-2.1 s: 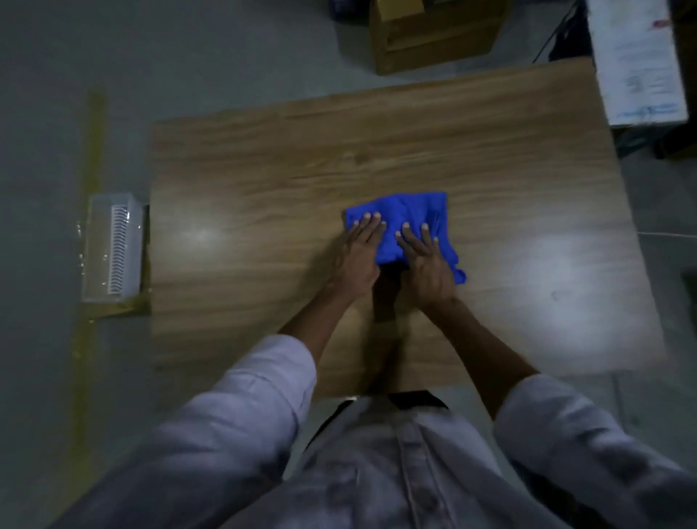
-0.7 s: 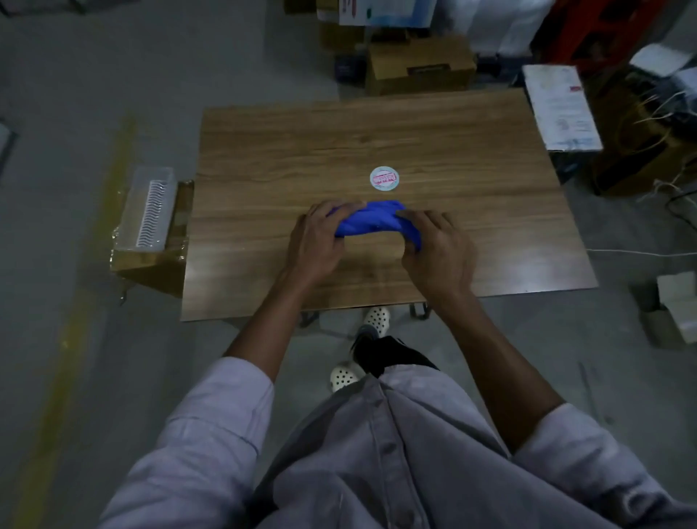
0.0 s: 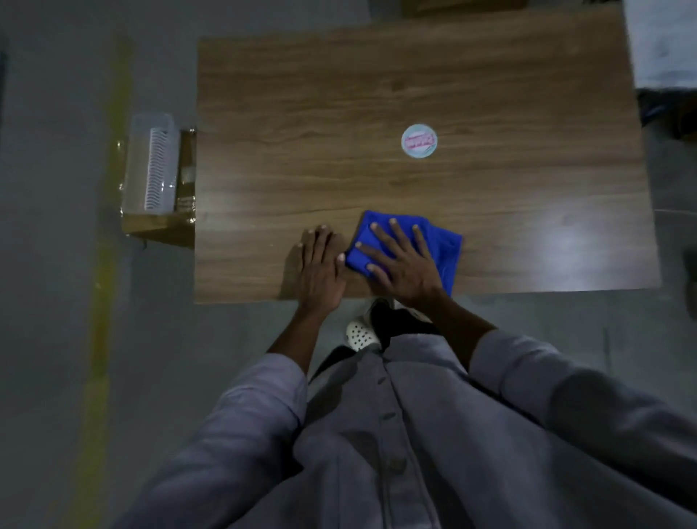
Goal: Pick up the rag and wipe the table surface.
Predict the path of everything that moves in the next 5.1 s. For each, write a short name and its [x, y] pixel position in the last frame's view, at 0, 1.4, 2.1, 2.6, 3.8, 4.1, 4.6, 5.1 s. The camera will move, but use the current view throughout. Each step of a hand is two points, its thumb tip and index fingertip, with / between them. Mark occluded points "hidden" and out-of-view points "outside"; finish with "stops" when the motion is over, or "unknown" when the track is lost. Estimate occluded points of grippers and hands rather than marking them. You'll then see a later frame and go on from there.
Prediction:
blue cleaning rag: [404, 250] [403, 226] [383, 223] [364, 216] [388, 96] [350, 79] [360, 60] [379, 50]
left hand: [337, 256]/[333, 238] [331, 226]/[317, 199] [329, 220]/[305, 190] [324, 217]/[302, 191] [329, 103]/[312, 86] [325, 98]/[304, 83] [330, 103]/[306, 82] [324, 117]/[311, 98]
right hand: [376, 268]/[367, 244] [370, 222]/[377, 196] [352, 211]/[366, 189] [334, 201]/[352, 178] [354, 97]/[359, 73] [317, 76]/[322, 53] [326, 53]/[334, 33] [341, 41]/[351, 23]

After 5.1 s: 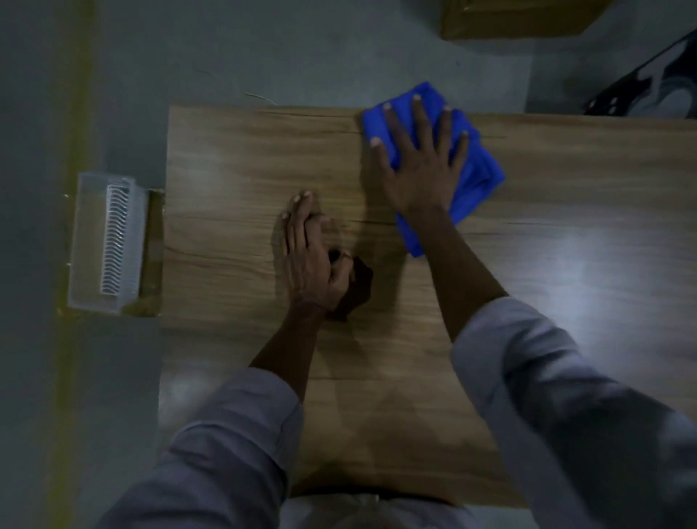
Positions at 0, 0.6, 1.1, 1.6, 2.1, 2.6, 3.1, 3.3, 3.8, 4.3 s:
blue cleaning rag: [432, 160] [480, 249] [411, 195] [454, 233] [408, 285] [407, 478] [397, 449] [377, 508] outside [379, 468]
left hand: [344, 254]/[327, 220] [429, 257]/[472, 215] [373, 231]/[373, 203] [380, 272]/[406, 218] [363, 330]/[377, 282] [368, 479]/[369, 464] [361, 493]/[364, 429] outside/[350, 497] outside [281, 458]/[276, 415]
right hand: [378, 144]/[395, 111] [422, 269]/[470, 236] [404, 225]/[410, 192] [465, 265]/[455, 221] [404, 335]/[399, 291] [435, 483]/[419, 450] [394, 485]/[391, 441] outside/[374, 505] outside [344, 494]/[345, 453]

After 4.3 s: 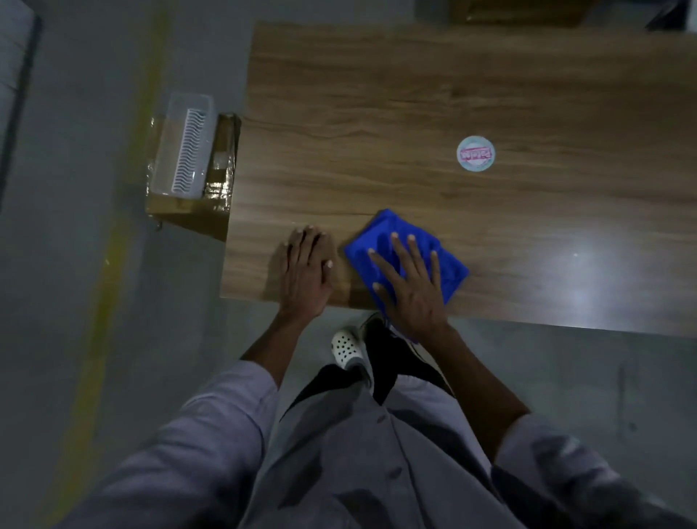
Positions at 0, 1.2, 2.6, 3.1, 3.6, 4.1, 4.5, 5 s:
blue cleaning rag: [405, 260] [377, 252] [328, 211] [373, 130] [415, 98] [422, 90] [357, 90] [356, 51]
left hand: [327, 262]/[322, 238] [297, 272]/[274, 230] [307, 183]/[280, 163] [321, 115]/[304, 100] [329, 112]/[306, 86] [330, 106]/[304, 82] [315, 114]/[306, 94] [318, 115]/[305, 95]
right hand: [377, 282]/[378, 252] [351, 243]/[372, 222] [291, 226]/[300, 192] [336, 134]/[358, 108] [380, 93]/[405, 72] [386, 88]/[412, 69] [331, 99]/[339, 75] [329, 52]/[335, 35]

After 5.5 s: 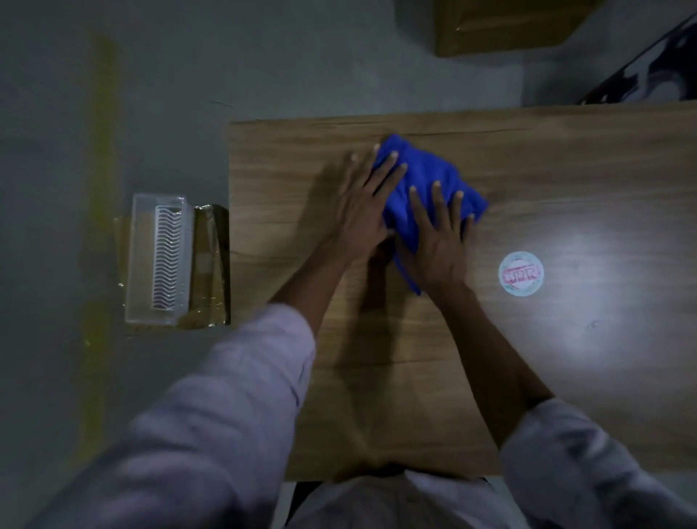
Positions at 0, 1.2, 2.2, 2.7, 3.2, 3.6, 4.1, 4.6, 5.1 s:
blue cleaning rag: [425, 201] [406, 214] [413, 337] [396, 473] [416, 453] [356, 454] [413, 493] [398, 421] [375, 453]
left hand: [383, 223]/[397, 168] [357, 249]/[367, 210] [359, 379]/[375, 336] outside/[363, 493] [360, 482]/[395, 448] [299, 498]/[324, 467] [352, 491]/[350, 448] [290, 460]/[257, 414] [263, 451]/[236, 412]
right hand: [393, 231]/[416, 192] [390, 233]/[390, 205] [401, 359]/[399, 327] [408, 506]/[386, 472] [427, 484]/[431, 447] [363, 503]/[353, 460] [407, 527]/[424, 492] [364, 432]/[400, 392] [350, 478]/[367, 437]

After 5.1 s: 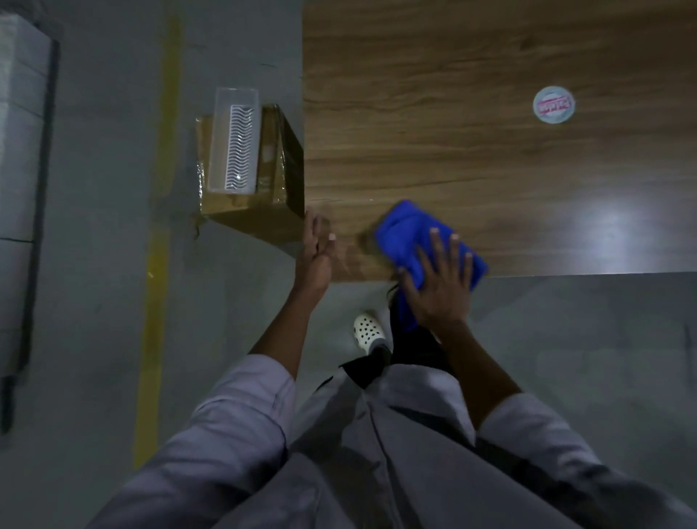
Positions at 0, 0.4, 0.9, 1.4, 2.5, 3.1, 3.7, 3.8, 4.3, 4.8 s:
blue cleaning rag: [426, 254] [379, 230] [441, 175] [460, 151] [434, 54] [413, 7] [387, 13] [336, 29] [324, 43] [441, 31]
left hand: [333, 238]/[311, 211] [332, 229]/[316, 216] [360, 208]/[341, 190] [361, 154]/[338, 139] [364, 77]/[337, 61] [366, 70]/[330, 58] [357, 84]/[327, 62] [354, 78]/[329, 69] [352, 71]/[338, 74] [359, 87]/[338, 81]
right hand: [404, 274]/[418, 245] [357, 241]/[372, 206] [410, 180]/[436, 153] [428, 153]/[449, 136] [407, 61]/[427, 37] [386, 11]/outside [362, 18]/outside [322, 43]/[323, 17] [318, 57]/[303, 42] [422, 39]/[434, 17]

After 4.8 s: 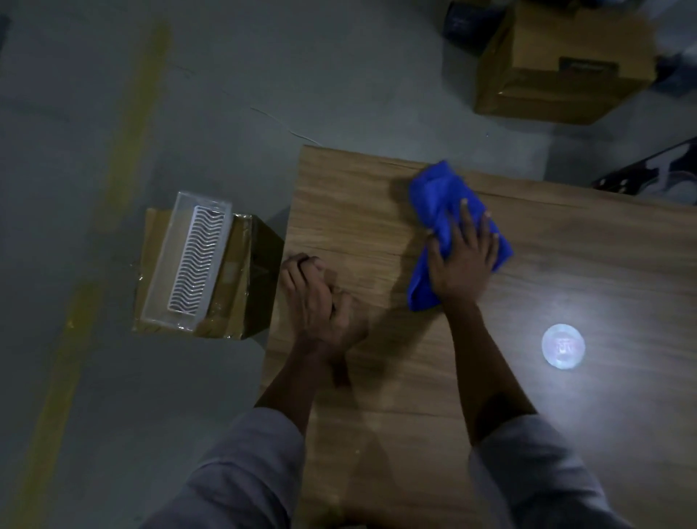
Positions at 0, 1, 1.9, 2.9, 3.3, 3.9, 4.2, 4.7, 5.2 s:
blue cleaning rag: [455, 231] [403, 249] [446, 312] [410, 340] [437, 373] [381, 500] [384, 474] [410, 499] [405, 498]
left hand: [348, 291]/[325, 268] [380, 284]/[387, 248] [403, 324]/[423, 273] [372, 377]/[388, 330] [384, 388]/[405, 370] [340, 527]/[363, 497] [334, 512]/[362, 461] outside/[387, 500] [223, 528]/[245, 510]
right hand: [433, 236]/[450, 209] [405, 288]/[393, 254] [426, 336]/[415, 307] [394, 387]/[388, 350] [419, 399]/[407, 362] outside/[369, 503] outside/[356, 491] outside/[404, 498] [401, 525]/[416, 483]

